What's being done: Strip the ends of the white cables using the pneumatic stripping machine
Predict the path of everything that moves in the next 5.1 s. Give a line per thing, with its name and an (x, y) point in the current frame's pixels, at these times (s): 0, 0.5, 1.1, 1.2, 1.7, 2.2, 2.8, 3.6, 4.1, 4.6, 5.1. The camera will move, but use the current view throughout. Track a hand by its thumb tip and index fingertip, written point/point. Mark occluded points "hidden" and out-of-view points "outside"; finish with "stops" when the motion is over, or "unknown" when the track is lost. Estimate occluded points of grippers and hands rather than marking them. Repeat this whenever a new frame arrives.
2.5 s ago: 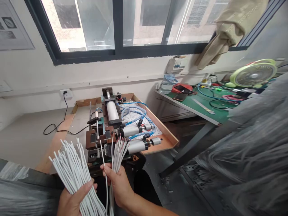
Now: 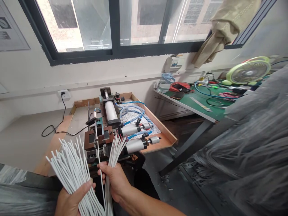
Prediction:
large bundle of unstripped white cables: (76, 177) (78, 176) (75, 183) (75, 183) (73, 183) (72, 187) (77, 200) (76, 184) stops
bunch of stripped white cables: (112, 162) (107, 163) (113, 170) (112, 170) (111, 167) (116, 200) outside hidden hidden hidden hidden
bunch of stripped white cables: hidden hidden hidden hidden hidden hidden hidden (101, 162) (110, 166) stops
left hand: (90, 181)/(88, 175) (95, 181)/(91, 172) (91, 187)/(89, 183) (91, 188)/(88, 184) (90, 187)/(88, 183) (88, 191)/(85, 187) (94, 205)/(92, 195) (91, 186)/(89, 185) (93, 186)/(91, 179) (92, 185)/(88, 182) (92, 185)/(90, 181)
right hand: (100, 164)/(99, 166) (95, 170)/(95, 171) (100, 176)/(105, 180) (99, 177)/(105, 181) (98, 175)/(105, 177) (108, 203)/(115, 199) (93, 205)/(90, 202) (101, 162)/(97, 167) (95, 174)/(95, 179) (98, 166)/(99, 171) (101, 166)/(100, 173)

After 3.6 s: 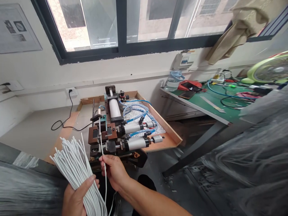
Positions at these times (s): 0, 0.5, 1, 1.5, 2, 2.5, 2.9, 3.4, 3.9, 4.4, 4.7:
bunch of stripped white cables: (103, 156) (112, 160) (114, 159) (114, 159) (108, 159) (114, 162) (109, 163) (115, 154) (113, 160) (113, 159) (111, 163)
left hand: (93, 176)/(91, 175) (95, 177)/(93, 170) (94, 176)/(91, 173) (94, 176)/(92, 172) (96, 176)/(93, 171) (95, 180)/(92, 177) (96, 179)/(95, 174) (91, 173)/(89, 170) (97, 177)/(95, 170) (93, 177)/(90, 175) (95, 178)/(93, 170)
right hand: (103, 155)/(100, 160) (97, 166)/(97, 171) (101, 159)/(101, 164) (103, 159)/(102, 166) (95, 162)/(95, 166) (103, 165)/(102, 169) (96, 170)/(97, 176) (102, 153)/(102, 157) (100, 164)/(101, 170) (100, 165)/(105, 169) (96, 170)/(98, 174)

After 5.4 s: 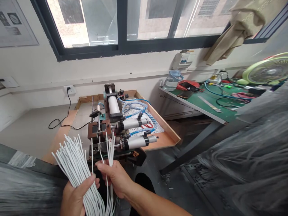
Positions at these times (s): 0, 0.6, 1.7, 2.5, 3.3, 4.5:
large bundle of unstripped white cables: (78, 170) (77, 169) (75, 165) (80, 164) (78, 171) (77, 167)
bunch of stripped white cables: (111, 159) (115, 155) (115, 155) (114, 153) (114, 161) (114, 156)
left hand: (93, 176)/(91, 173) (92, 173)/(89, 170) (91, 167)/(88, 165) (94, 169)/(91, 164) (94, 178)/(93, 173) (93, 171)/(90, 168)
right hand: (99, 166)/(99, 171) (104, 157)/(102, 161) (103, 159)/(101, 162) (102, 154)/(103, 160) (102, 166)/(103, 169) (103, 159)/(102, 162)

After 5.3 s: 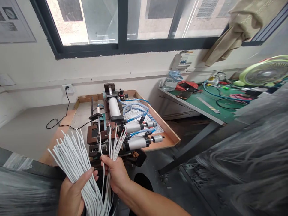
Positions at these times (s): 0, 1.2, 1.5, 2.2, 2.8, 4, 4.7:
large bundle of unstripped white cables: (76, 167) (78, 173) (80, 174) (79, 173) (79, 173) (76, 171) (78, 170)
bunch of stripped white cables: (114, 155) (115, 161) (108, 163) (113, 159) (116, 158) (113, 155) (113, 158)
left hand: (92, 169)/(89, 166) (92, 180)/(91, 175) (97, 180)/(95, 172) (95, 177)/(92, 172) (94, 176)/(91, 173) (93, 174)/(89, 172) (94, 174)/(92, 170)
right hand: (103, 156)/(102, 159) (103, 167)/(105, 170) (96, 170)/(98, 173) (101, 164)/(102, 167) (105, 163)/(105, 168) (102, 157)/(101, 161) (103, 162)/(102, 164)

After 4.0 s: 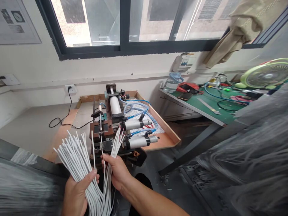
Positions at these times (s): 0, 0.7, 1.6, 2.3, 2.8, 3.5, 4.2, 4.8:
large bundle of unstripped white cables: (79, 166) (81, 166) (80, 166) (77, 164) (78, 162) (76, 161) (77, 162) (80, 165)
bunch of stripped white cables: (114, 152) (115, 156) (114, 157) (116, 158) (114, 156) (116, 153) (115, 153) (115, 156)
left hand: (95, 170)/(91, 168) (96, 171)/(94, 167) (94, 171)/(92, 168) (93, 166)/(90, 164) (94, 164)/(91, 159) (93, 162)/(87, 159) (94, 163)/(89, 161) (96, 169)/(92, 166)
right hand: (104, 154)/(103, 158) (105, 159)/(104, 161) (103, 161)/(102, 166) (106, 162)/(106, 165) (102, 165)/(103, 166) (106, 157)/(106, 160) (104, 157)/(104, 161) (103, 161)/(104, 164)

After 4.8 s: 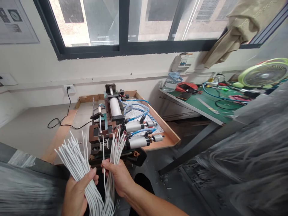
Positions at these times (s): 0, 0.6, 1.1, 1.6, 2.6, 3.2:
large bundle of unstripped white cables: (79, 166) (73, 175) (71, 199) (73, 192) (76, 180) (75, 165)
bunch of stripped white cables: (115, 157) (115, 166) outside outside (137, 191) outside
left hand: (96, 170)/(92, 168) (90, 175)/(88, 171) (92, 203)/(90, 195) unknown
right hand: (103, 162)/(104, 165) (106, 169)/(105, 174) outside outside (150, 157)/(149, 153) (98, 189)/(95, 190)

